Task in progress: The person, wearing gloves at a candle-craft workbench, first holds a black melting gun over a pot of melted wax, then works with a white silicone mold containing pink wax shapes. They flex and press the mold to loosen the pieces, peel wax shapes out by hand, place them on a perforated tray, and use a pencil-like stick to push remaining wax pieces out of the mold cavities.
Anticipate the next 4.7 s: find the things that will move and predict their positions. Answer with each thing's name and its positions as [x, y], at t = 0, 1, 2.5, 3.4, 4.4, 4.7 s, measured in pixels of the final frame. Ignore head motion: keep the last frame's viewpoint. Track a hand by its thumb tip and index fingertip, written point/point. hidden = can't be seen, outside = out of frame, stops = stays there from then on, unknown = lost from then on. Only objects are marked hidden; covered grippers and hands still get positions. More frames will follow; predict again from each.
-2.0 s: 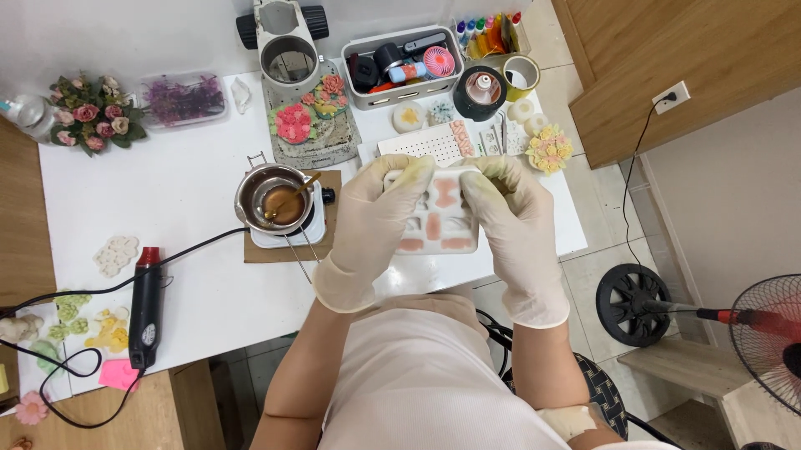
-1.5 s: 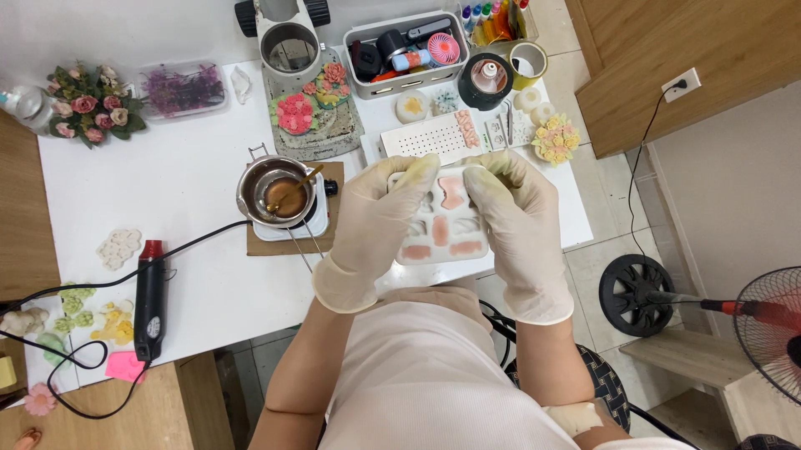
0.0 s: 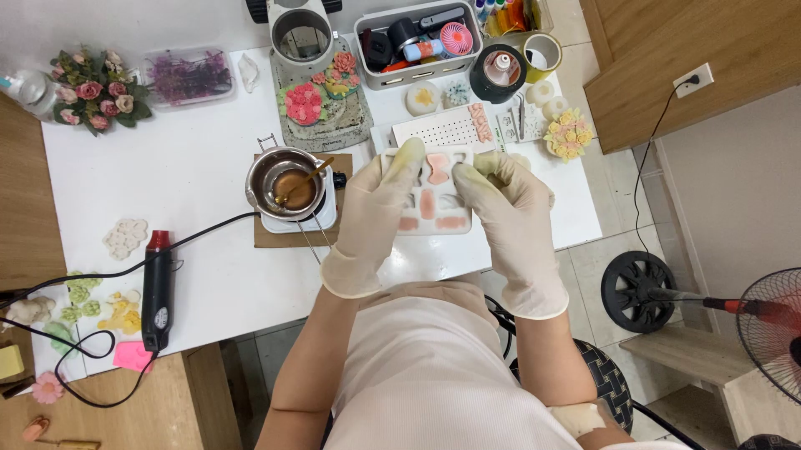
white silicone mold: [427, 193] [418, 180] [411, 169] [412, 164] [423, 171] [426, 174]
wide pink wax bow: [438, 169] [423, 159] [418, 147] [415, 138] [428, 143] [432, 145]
narrow pink wax bow: [451, 222] [434, 208] [433, 191] [420, 195] [435, 202] [439, 203]
left hand: [411, 155]/[429, 155] [400, 150]/[413, 153] [393, 142]/[403, 163] [388, 144]/[398, 139] [403, 149]/[414, 147] [409, 149]/[419, 154]
right hand: [462, 175]/[459, 169] [442, 168]/[458, 133] [436, 157]/[439, 124] [444, 155]/[439, 120] [434, 161]/[447, 122] [428, 165]/[448, 119]

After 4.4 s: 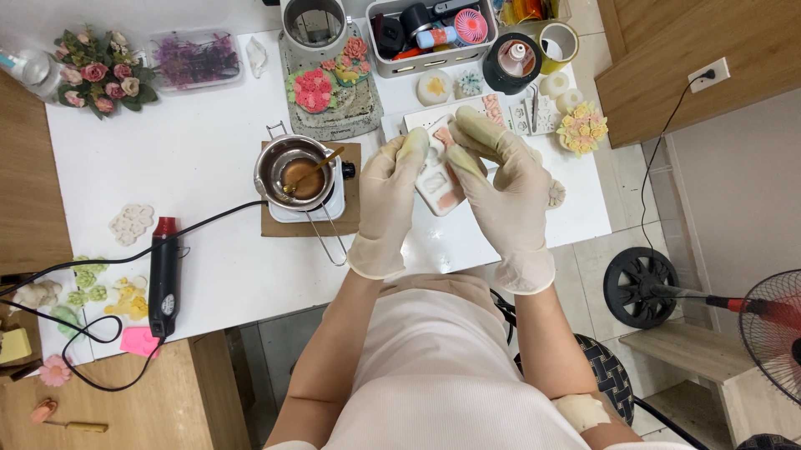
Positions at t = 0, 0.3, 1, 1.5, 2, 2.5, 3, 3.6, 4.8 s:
white silicone mold: [438, 166] [441, 170] [446, 157] [442, 173] [438, 175] [434, 175] [435, 175] [426, 166] [440, 145]
wide pink wax bow: [444, 138] [448, 140] [441, 135] [445, 156] [442, 158] [439, 158] [439, 159] [427, 145] [452, 135]
narrow pink wax bow: [449, 199] [453, 200] [473, 171] [464, 199] [458, 203] [454, 202] [453, 202] hidden hidden
left hand: [418, 142]/[428, 140] [424, 143]/[433, 147] [420, 145]/[428, 139] [417, 140]/[432, 137] [412, 138]/[432, 136] [417, 143]/[427, 142] [415, 141]/[430, 147] [402, 141]/[423, 144] [441, 135]/[435, 137]
right hand: [451, 157]/[466, 116] [445, 160]/[467, 113] [487, 135]/[506, 99] [469, 151]/[465, 137] [464, 151]/[455, 144] [457, 152]/[451, 146] [458, 157]/[453, 145] [436, 159]/[457, 121] [470, 131]/[455, 120]

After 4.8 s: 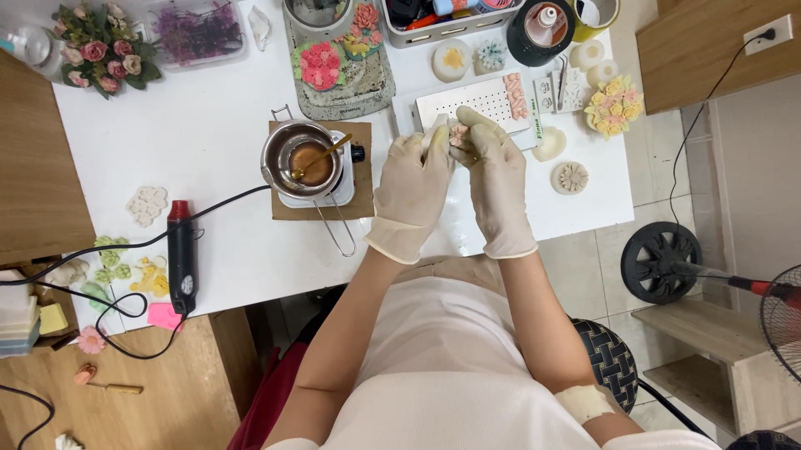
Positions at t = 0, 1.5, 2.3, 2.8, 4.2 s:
white silicone mold: [444, 145] [415, 221] hidden hidden [416, 218]
wide pink wax bow: [458, 132] hidden [466, 113] [464, 115] [488, 123]
left hand: [444, 138]/[440, 136] [404, 211]/[403, 213] [470, 150]/[463, 143] [472, 159]/[466, 133] [506, 167]/[494, 116]
right hand: [479, 129]/[463, 114] [478, 117]/[454, 92] [479, 157]/[498, 153] [478, 156]/[494, 153] [519, 143]/[520, 155]

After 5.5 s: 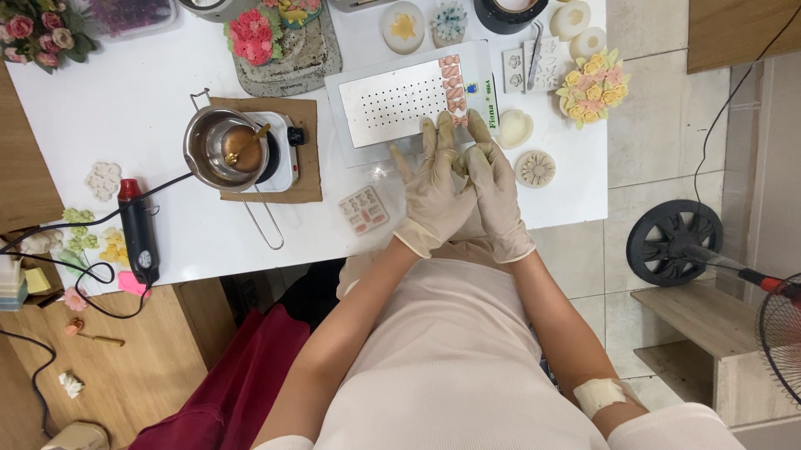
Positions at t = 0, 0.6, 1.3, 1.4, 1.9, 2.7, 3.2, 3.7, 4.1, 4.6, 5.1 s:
white silicone mold: [364, 210] [364, 210] [364, 210] [364, 210] [364, 210] [364, 210] [364, 210] [367, 209] [372, 215] [406, 226] [439, 188]
narrow pink wax bow: [377, 219] [377, 219] [377, 219] [377, 219] [377, 219] [377, 219] [377, 219] [382, 219] [397, 214] [420, 207] [429, 155]
left hand: [475, 176]/[443, 121] [476, 178]/[446, 122] [469, 178]/[446, 140] [470, 178]/[445, 133] [475, 184]/[446, 130] [450, 185]/[428, 149] [336, 216]/[326, 218] [342, 201]/[351, 206] [355, 201]/[363, 205] [388, 225]/[398, 223] [428, 222]/[423, 188]
right hand: [472, 152]/[459, 145] [472, 149]/[463, 158] [482, 145]/[468, 128] [478, 146]/[462, 137] [473, 148]/[470, 119] [500, 139]/[487, 120] [420, 187]/[417, 186] [384, 188]/[382, 194] [388, 192]/[386, 204] [419, 198]/[424, 183] [467, 195]/[454, 175]

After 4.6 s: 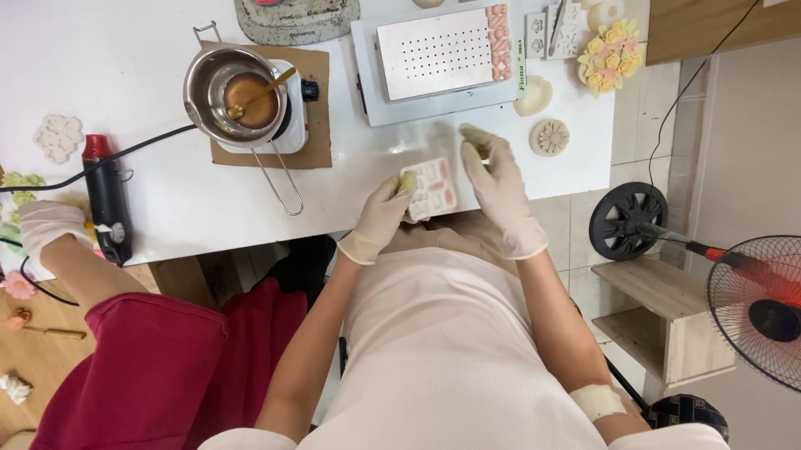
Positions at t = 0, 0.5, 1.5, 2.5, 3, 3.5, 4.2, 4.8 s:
white silicone mold: [428, 189] [517, 127] [584, 99] [579, 37] [598, 47] [592, 48] [621, 48] [603, 60]
narrow pink wax bow: [443, 169] [508, 90] [578, 43] [529, 48] [541, 73] [538, 79] [548, 78] [543, 98]
left hand: [411, 187]/[418, 186] [503, 163]/[490, 130] [548, 83]/[549, 70] [524, 76]/[520, 67] [536, 52]/[538, 54] [530, 62]/[534, 55] [538, 49]/[534, 45] [536, 68]/[544, 55]
right hand: [466, 150]/[464, 137] [552, 132]/[530, 113] [648, 90]/[607, 70] [577, 64]/[573, 26] [569, 78]/[584, 24] [567, 82]/[576, 28] [580, 89]/[617, 18] [577, 98]/[592, 30]

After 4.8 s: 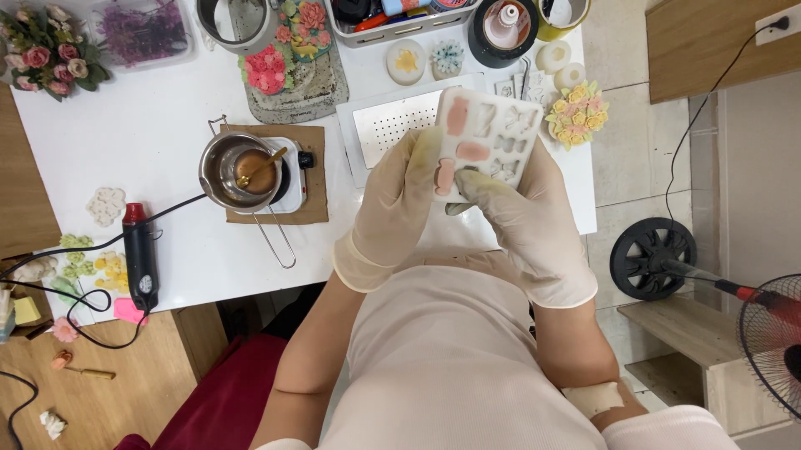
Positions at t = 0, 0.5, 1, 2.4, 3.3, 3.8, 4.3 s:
white silicone mold: [486, 146] [489, 149] [486, 147] [472, 137] [524, 134] [459, 153] [438, 160]
narrow pink wax bow: [444, 176] [448, 179] [445, 177] [428, 155] [378, 154] [225, 188] hidden
left hand: [432, 154]/[445, 141] [440, 154]/[450, 156] [433, 162]/[445, 141] [383, 132]/[428, 145] [339, 131]/[398, 117] [169, 186]/[233, 155] [152, 161]/[204, 144]
right hand: [466, 178]/[479, 121] [468, 178]/[480, 121] [467, 182]/[475, 124] [438, 164]/[477, 116] [494, 152]/[530, 106] [439, 169]/[463, 119] [422, 177]/[434, 140]

